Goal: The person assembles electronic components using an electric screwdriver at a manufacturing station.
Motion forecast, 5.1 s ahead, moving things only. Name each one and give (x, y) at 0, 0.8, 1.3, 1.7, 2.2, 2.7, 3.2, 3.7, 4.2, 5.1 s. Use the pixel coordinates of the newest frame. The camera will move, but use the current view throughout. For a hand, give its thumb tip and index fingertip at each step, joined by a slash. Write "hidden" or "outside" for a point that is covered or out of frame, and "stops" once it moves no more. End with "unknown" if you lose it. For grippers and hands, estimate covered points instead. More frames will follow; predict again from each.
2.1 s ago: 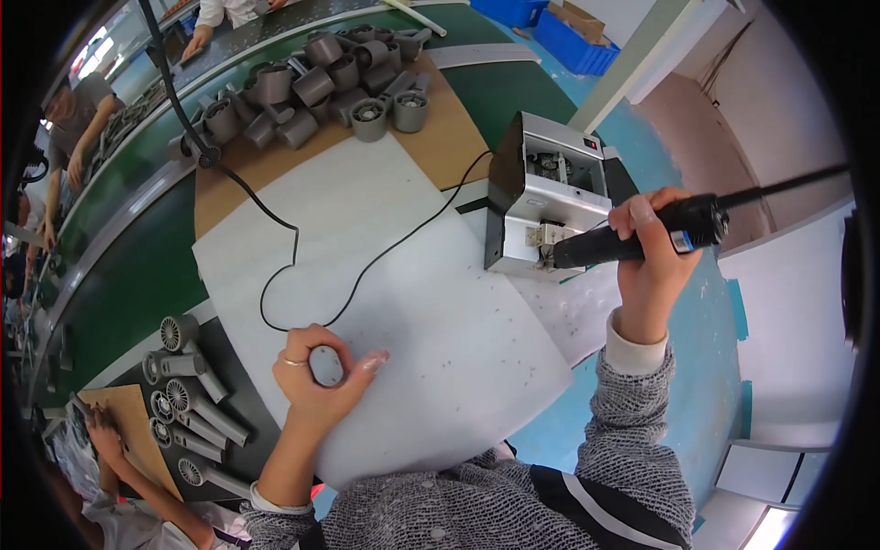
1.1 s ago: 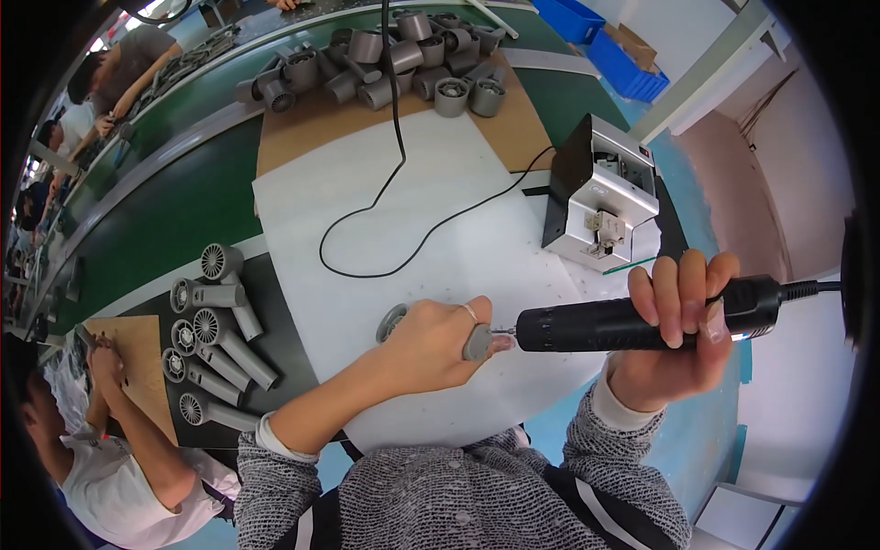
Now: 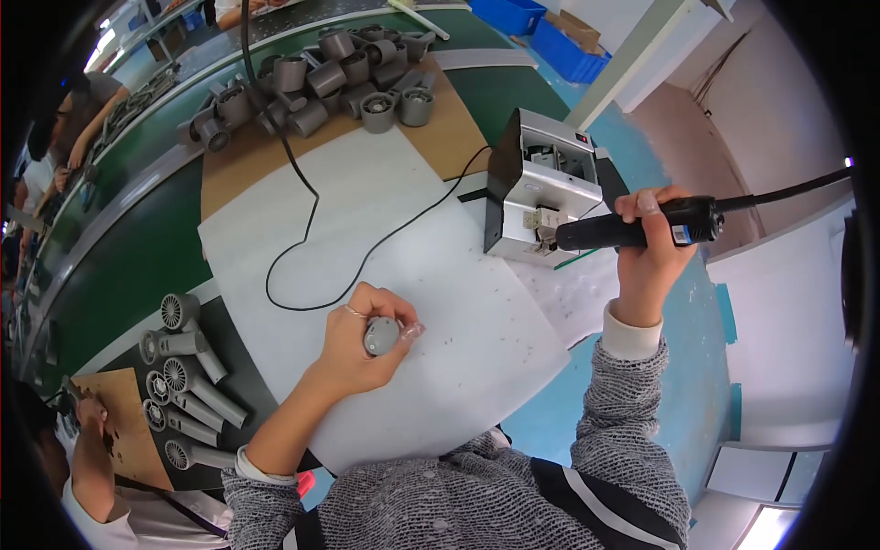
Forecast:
black electric screwdriver: (635, 227) (601, 252) (576, 320) (575, 327) (570, 346) (623, 323) (663, 286) (644, 229) (631, 219) (588, 328)
gray handheld fan: (378, 337) (371, 349) (376, 357) (378, 356) (380, 361) (256, 336) (212, 337) stops
gray handheld fan: hidden hidden hidden hidden hidden hidden hidden (183, 128) (276, 268) (384, 344)
left hand: (417, 333)/(394, 325) (438, 346)/(419, 336) (445, 352)/(421, 346) (443, 354)/(420, 347) (444, 359)/(426, 350) (327, 382)/(315, 349) (254, 112)/(237, 88) (161, 130)/(178, 123) (273, 241)/(270, 217) (436, 345)/(432, 333)
right hand: (648, 202)/(662, 198) (629, 217)/(634, 203) (636, 300)/(648, 273) (638, 305)/(654, 272) (612, 337)/(637, 304) (675, 308)/(677, 289) (694, 275)/(701, 264) (657, 213)/(667, 206) (623, 194)/(639, 188) (653, 312)/(664, 282)

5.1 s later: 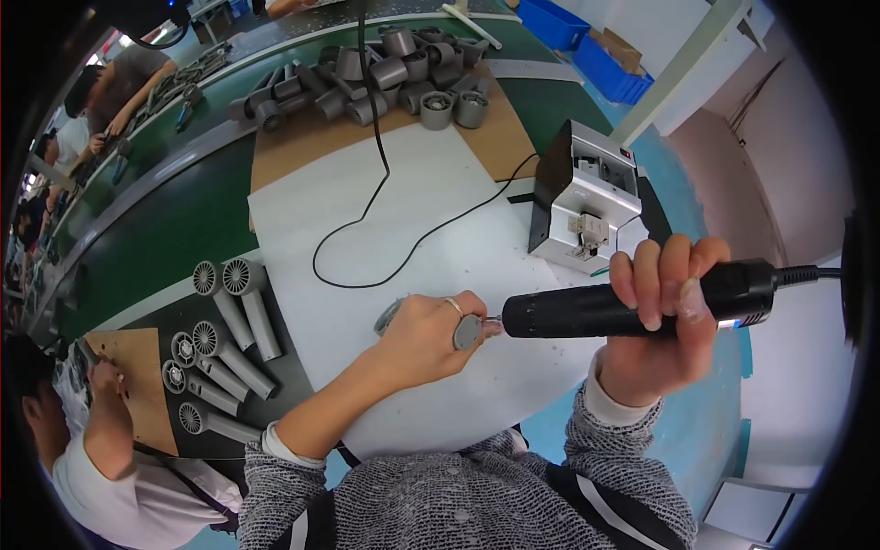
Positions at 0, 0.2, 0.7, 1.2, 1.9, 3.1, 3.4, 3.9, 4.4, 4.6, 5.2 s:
black electric screwdriver: (635, 307) (633, 308) (633, 314) (629, 328) (681, 239) (641, 303) (625, 316) (672, 299) (672, 235) (667, 231) (680, 242)
gray handheld fan: (429, 326) (429, 325) (430, 327) (432, 331) (435, 322) (431, 329) (433, 331) (319, 297) (304, 315) stops
gray handheld fan: hidden hidden hidden hidden hidden (297, 117) (297, 117) (297, 117) (299, 114) (294, 121) (453, 272)
left hand: (479, 333)/(478, 319) (475, 332)/(477, 318) (481, 334)/(479, 322) (478, 337)/(481, 325) (475, 332)/(465, 310) (491, 337)/(483, 325) (484, 343)/(486, 326) (385, 362)/(370, 318) (325, 89)/(300, 106) (311, 97)/(286, 119) (411, 272)/(390, 258)
right hand: (690, 293)/(698, 271) (689, 289)/(698, 268) (685, 296)/(695, 276) (667, 323)/(687, 296) (694, 217)/(706, 214) (690, 281)/(702, 264) (662, 301)/(680, 279) (707, 285)/(713, 273) (683, 218)/(695, 214) (670, 212)/(685, 208) (684, 220)/(697, 219)

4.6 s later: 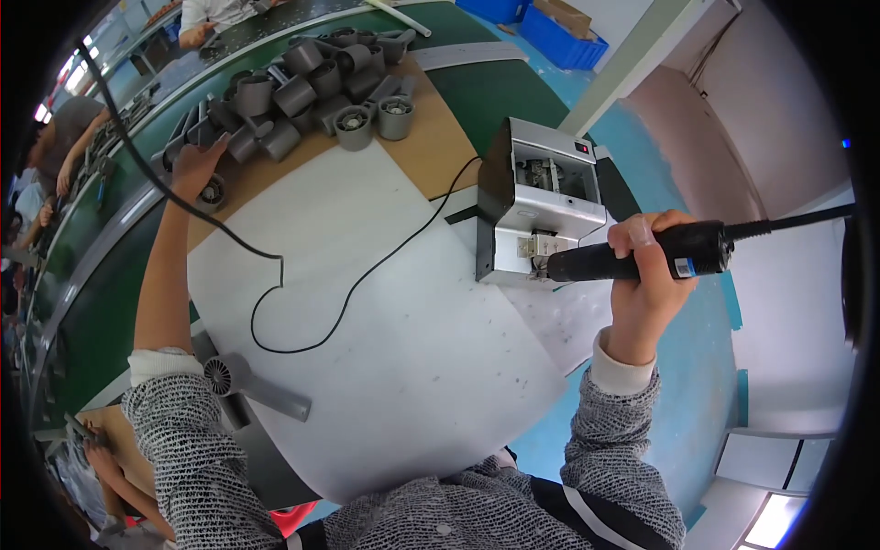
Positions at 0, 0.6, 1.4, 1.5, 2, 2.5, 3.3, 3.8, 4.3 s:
black electric screwdriver: (637, 256) (653, 273) (618, 252) (608, 281) (561, 410) (559, 427) (660, 266) (633, 250) (584, 390)
gray handheld fan: (204, 176) (278, 531) (346, 468) (331, 466) (332, 463) (331, 465) (368, 475) (370, 461) (332, 462)
left hand: (222, 138)/(204, 166) (328, 359)/(303, 349) (404, 387)/(378, 395) (419, 393)/(387, 397) (426, 403)/(403, 398) (426, 403)/(402, 399) (424, 403)/(405, 391) (416, 402)/(395, 390) (431, 403)/(409, 397)
right hand: (641, 231)/(660, 224) (659, 247)/(676, 242) (613, 218)/(629, 212) (622, 245)/(634, 234) (628, 398)/(649, 361) (608, 423)/(640, 381) (668, 239)/(686, 232) (615, 218)/(635, 212) (651, 363)/(665, 333)

